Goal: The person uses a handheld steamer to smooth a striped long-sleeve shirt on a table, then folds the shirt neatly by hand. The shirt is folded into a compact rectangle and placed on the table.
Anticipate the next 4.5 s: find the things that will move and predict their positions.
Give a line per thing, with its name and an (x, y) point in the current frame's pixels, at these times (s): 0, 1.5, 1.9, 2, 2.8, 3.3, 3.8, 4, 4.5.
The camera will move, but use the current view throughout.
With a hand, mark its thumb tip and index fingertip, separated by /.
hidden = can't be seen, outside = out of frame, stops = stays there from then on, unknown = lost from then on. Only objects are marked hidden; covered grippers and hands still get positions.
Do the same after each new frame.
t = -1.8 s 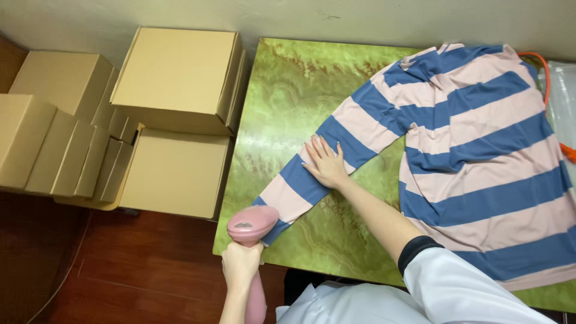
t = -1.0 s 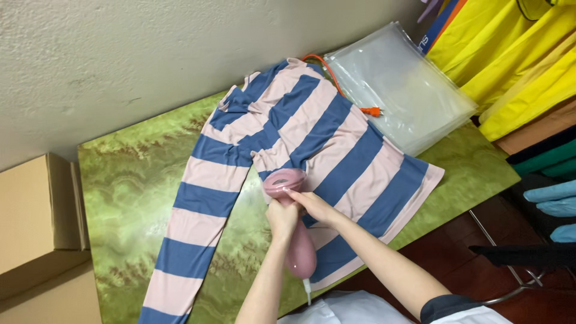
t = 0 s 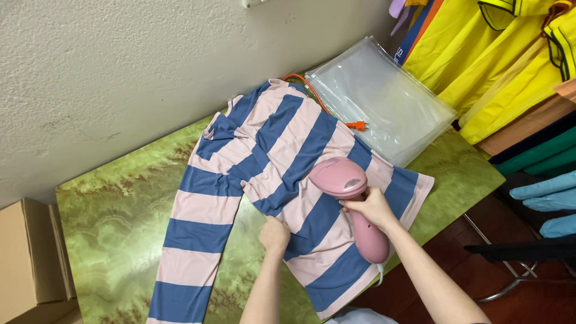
pink handheld steamer: (354, 202) (381, 157) (389, 150) (391, 151) (388, 161) stops
blue and pink striped long-sleeve shirt: (288, 189) (255, 206) (255, 201) (255, 200) (253, 200) (246, 208) (239, 206) stops
left hand: (285, 222)/(273, 223) (272, 212)/(255, 196) (272, 210)/(255, 195) (272, 210)/(256, 194) (272, 211)/(255, 196) (260, 214)/(247, 199) (231, 198)/(217, 187) stops
right hand: (341, 205)/(344, 196) (361, 162)/(378, 157) (371, 153)/(384, 146) (373, 153)/(385, 148) (339, 165)/(354, 145) (284, 161)/(291, 154) (276, 152)/(280, 145) (274, 140)/(287, 135) (269, 116)/(273, 121)

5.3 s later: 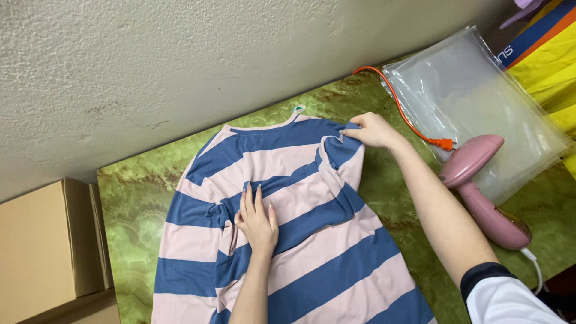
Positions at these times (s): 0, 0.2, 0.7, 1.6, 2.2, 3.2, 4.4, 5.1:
blue and pink striped long-sleeve shirt: (286, 223) (285, 223) (279, 222) (267, 221) (272, 223) (274, 227) (279, 232) (282, 229)
left hand: (270, 205)/(260, 187) (255, 182)/(246, 169) (233, 177)/(217, 166) (304, 156)/(289, 151) (295, 160)/(291, 166) (274, 161)/(274, 168) (257, 166)/(264, 165) (240, 160)/(245, 155)
right hand: (344, 134)/(347, 135) (363, 145)/(367, 142) (332, 185)/(339, 185) (311, 204)/(319, 203) (335, 168)/(333, 162) (326, 156)/(326, 152) (337, 205)/(345, 193) (412, 192)/(419, 200)

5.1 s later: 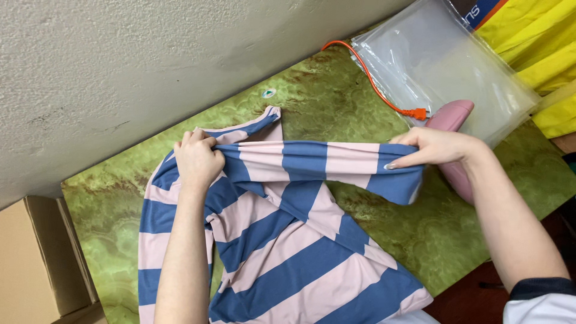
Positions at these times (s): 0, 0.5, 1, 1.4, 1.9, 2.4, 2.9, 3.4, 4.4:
blue and pink striped long-sleeve shirt: (263, 221) (269, 220) (266, 221) (257, 227) (251, 225) (243, 228) (232, 221) (230, 224) (223, 221)
left hand: (212, 154)/(217, 148) (268, 149)/(253, 118) (232, 195)/(216, 179) (227, 188)/(203, 170) (226, 204)/(211, 188) (305, 198)/(279, 175) (257, 202)/(249, 178) (271, 187)/(258, 169) (263, 184)/(250, 167)
right hand: (389, 167)/(396, 174) (425, 174)/(441, 164) (385, 198)/(392, 175) (385, 187)/(396, 163) (370, 191)/(370, 168) (348, 197)/(351, 173) (352, 203)/(358, 173) (399, 210)/(409, 189) (449, 221)/(442, 216)

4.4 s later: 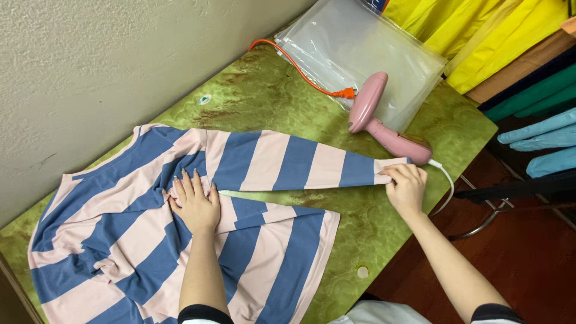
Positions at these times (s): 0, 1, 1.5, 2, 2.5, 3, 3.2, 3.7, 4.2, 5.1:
pink handheld steamer: (383, 133) (383, 133) (382, 128) (389, 127) (288, 152) (247, 158) (259, 160) (304, 159) (294, 160) (287, 152)
left hand: (212, 186)/(195, 172) (212, 187)/(195, 173) (210, 186)/(192, 171) (211, 185)/(194, 171) (199, 173)/(198, 166) (204, 174)/(208, 154) (207, 173)/(206, 156) (214, 172)/(205, 154) stops
right hand: (390, 180)/(382, 177) (407, 203)/(399, 192) (365, 134)/(377, 117) (375, 132)/(387, 126) (287, 167)/(282, 150) (239, 174)/(240, 160) (251, 176)/(255, 163) (294, 176)/(300, 163) (289, 177)/(292, 163) (280, 167)/(287, 153)

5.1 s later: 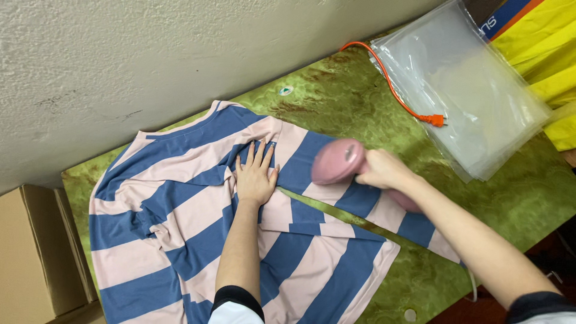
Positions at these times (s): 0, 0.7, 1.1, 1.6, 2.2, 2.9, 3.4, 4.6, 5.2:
pink handheld steamer: (367, 169) (347, 146) (419, 165) (411, 202) (410, 205) (447, 230) (497, 271) (529, 283) (546, 298)
left hand: (278, 166)/(273, 146) (279, 166)/(273, 146) (278, 166)/(272, 147) (278, 165)/(271, 146) (336, 176)/(335, 154) (348, 182)/(343, 160) (349, 183)/(343, 160) (357, 184)/(347, 161) (392, 202)/(381, 178)
right hand: (357, 183)/(365, 170) (332, 158)/(341, 146) (396, 175)/(409, 165) (389, 213)/(393, 198) (392, 212)/(398, 200) (429, 239)/(433, 229) (476, 278)/(476, 268) (510, 286)/(506, 278) (529, 304)/(529, 298)

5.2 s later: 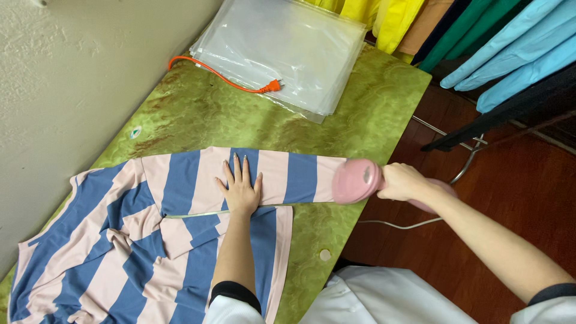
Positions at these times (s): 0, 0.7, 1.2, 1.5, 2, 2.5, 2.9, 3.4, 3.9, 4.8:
pink handheld steamer: (392, 183) (350, 174) (376, 161) (314, 163) (384, 167) (308, 153) (397, 163) (349, 179) (410, 178) (370, 132)
right hand: (381, 195)/(384, 189) (342, 190)/(341, 182) (367, 174)/(367, 167) (306, 175)/(306, 165) (373, 180)/(373, 169) (298, 167)/(301, 158) (385, 175)/(392, 167) (340, 190)/(341, 186) (394, 192)/(397, 181) (355, 143)/(364, 134)

